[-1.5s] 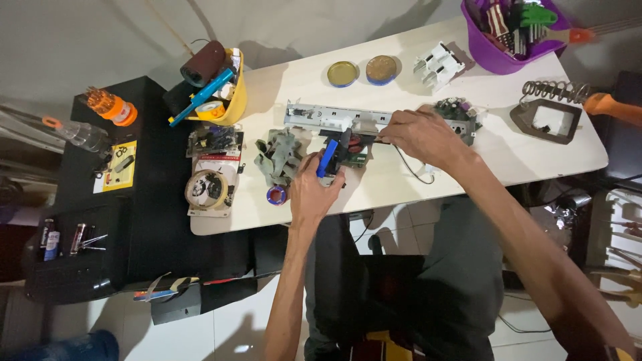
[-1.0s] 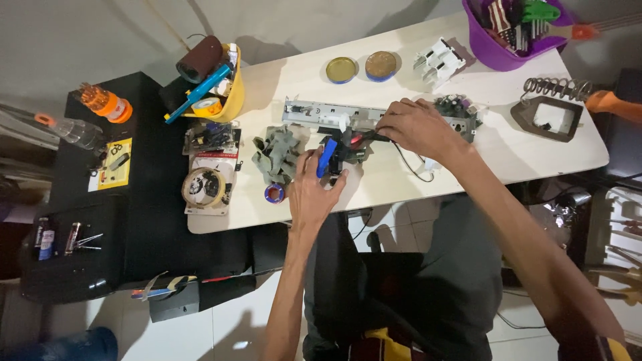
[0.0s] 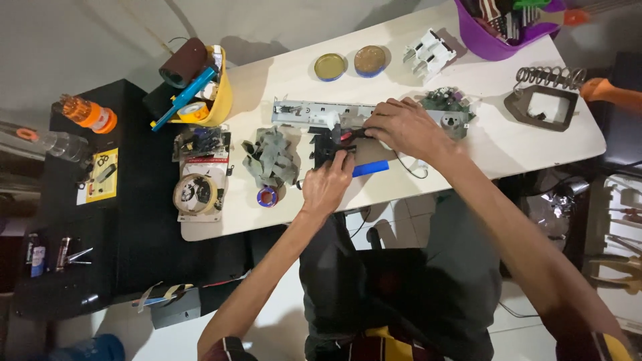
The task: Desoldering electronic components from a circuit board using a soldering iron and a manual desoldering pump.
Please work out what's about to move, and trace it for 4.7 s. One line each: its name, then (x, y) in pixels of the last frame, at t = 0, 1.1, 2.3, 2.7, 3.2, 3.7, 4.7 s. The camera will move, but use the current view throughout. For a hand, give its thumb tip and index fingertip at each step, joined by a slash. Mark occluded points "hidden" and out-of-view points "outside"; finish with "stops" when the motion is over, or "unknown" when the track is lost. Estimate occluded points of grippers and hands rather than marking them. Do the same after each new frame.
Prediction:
blue and silver desoldering pump: (353, 172) (347, 184) (344, 184) (333, 212) (303, 223) (306, 218) (285, 172)
orange-handled soldering iron: (594, 90) (594, 90) (594, 90) (594, 90) (594, 90) (594, 90) (592, 154)
left hand: (339, 163)/(349, 157) (340, 167)/(346, 166) (333, 171)/(349, 162) (350, 205)/(338, 188) (298, 212)/(302, 195) (301, 206)/(308, 190) (275, 173)/(281, 165)
right hand: (369, 132)/(369, 128) (370, 134)/(373, 132) (370, 134)/(369, 125) (385, 146)/(381, 135) (589, 291)/(579, 281) (562, 185)/(576, 187) (637, 177)/(607, 161)

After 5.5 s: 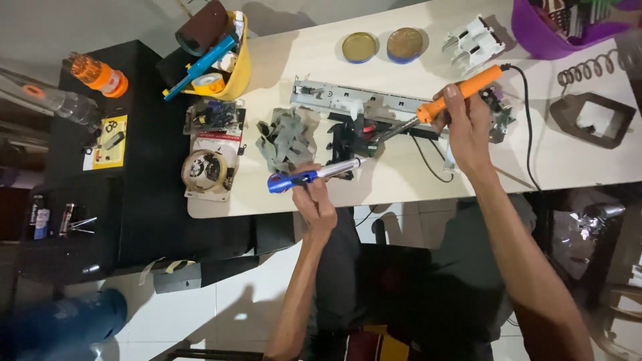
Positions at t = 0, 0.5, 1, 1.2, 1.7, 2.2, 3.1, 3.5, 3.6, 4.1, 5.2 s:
blue and silver desoldering pump: (316, 174) (329, 184) (330, 182) (332, 181) (336, 182) (335, 183) (337, 183) (337, 183) (337, 183) (338, 181) (333, 176)
orange-handled soldering iron: (437, 107) (434, 112) (430, 113) (427, 113) (424, 114) stops
left hand: (316, 176)/(320, 170) (336, 185)/(330, 178) (337, 183)/(331, 175) (338, 183)/(332, 175) (344, 183)/(338, 174) (344, 183)/(338, 174) (343, 185)/(336, 175) (342, 184)/(336, 175) (343, 182)/(338, 175) (345, 183)/(339, 174) (337, 178)/(332, 171)
right hand: (452, 85)/(437, 99) (448, 89)/(434, 102) (445, 90)/(434, 103) (444, 91)/(433, 103) (442, 93)/(430, 103) stops

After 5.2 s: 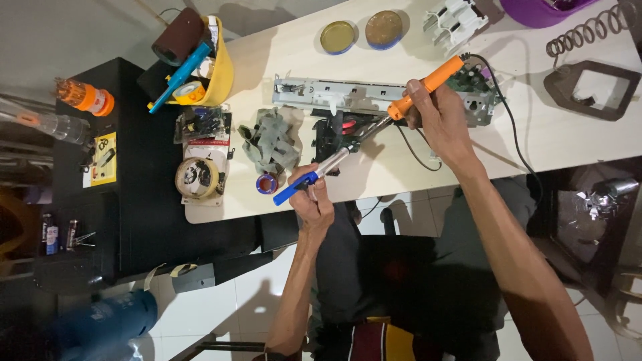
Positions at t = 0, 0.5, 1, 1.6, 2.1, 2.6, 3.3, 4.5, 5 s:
blue and silver desoldering pump: (314, 175) (314, 175) (317, 177) (235, 170) (242, 163) (236, 164) (347, 157) (251, 135) (256, 137)
orange-handled soldering iron: (404, 104) (404, 105) (405, 105) (439, 92) (462, 111) (467, 114) (467, 114) outside outside
left hand: (318, 177)/(314, 171) (319, 176)/(315, 168) (322, 175)/(320, 168) (237, 170)/(240, 155) (216, 158)/(254, 166) (200, 157)/(247, 180) (333, 144)/(352, 132) (258, 135)/(247, 111) (261, 138)/(253, 116)
right hand: (413, 84)/(406, 97) (413, 86)/(406, 98) (416, 83)/(407, 98) (462, 67)/(444, 84) (489, 92)/(471, 107) (496, 97)/(482, 112) (500, 98)/(477, 103) outside outside

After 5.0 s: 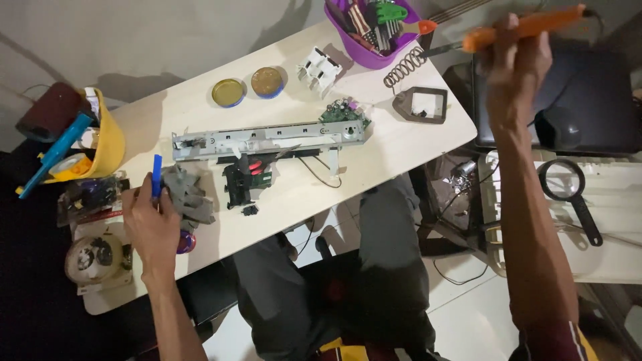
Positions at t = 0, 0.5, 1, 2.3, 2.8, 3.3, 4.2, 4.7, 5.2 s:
blue and silver desoldering pump: (156, 193) (140, 196) (181, 212) (203, 201) (202, 203) stops
orange-handled soldering iron: (485, 38) (437, 45) (443, 86) stops
black magnifying glass: (570, 193) (570, 193) (570, 193) hidden (272, 212) (265, 215) (261, 217) stops
left hand: (163, 193)/(148, 173) (147, 192)/(129, 177) (190, 211)/(177, 201) (218, 199)/(200, 189) (224, 200)/(202, 187) (220, 199)/(200, 186) stops
right hand: (508, 24)/(498, 30) (449, 21)/(444, 55) (463, 128)/(455, 118) unknown

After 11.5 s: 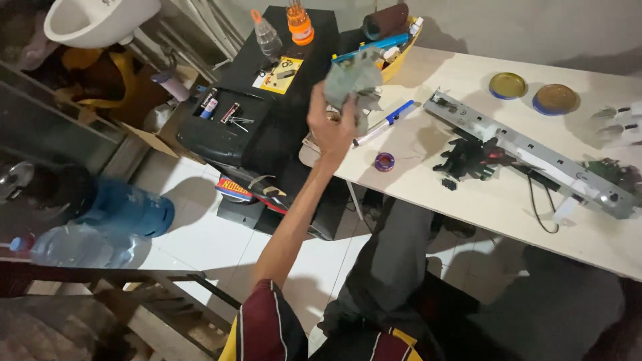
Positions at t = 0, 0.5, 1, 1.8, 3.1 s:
crumpled grey cloth: (354, 83) (240, 96) (248, 111) stops
left hand: (350, 94)/(336, 81) (244, 104)/(225, 94) (343, 157)/(342, 158) (485, 202)/(472, 185) (481, 187)/(478, 194)

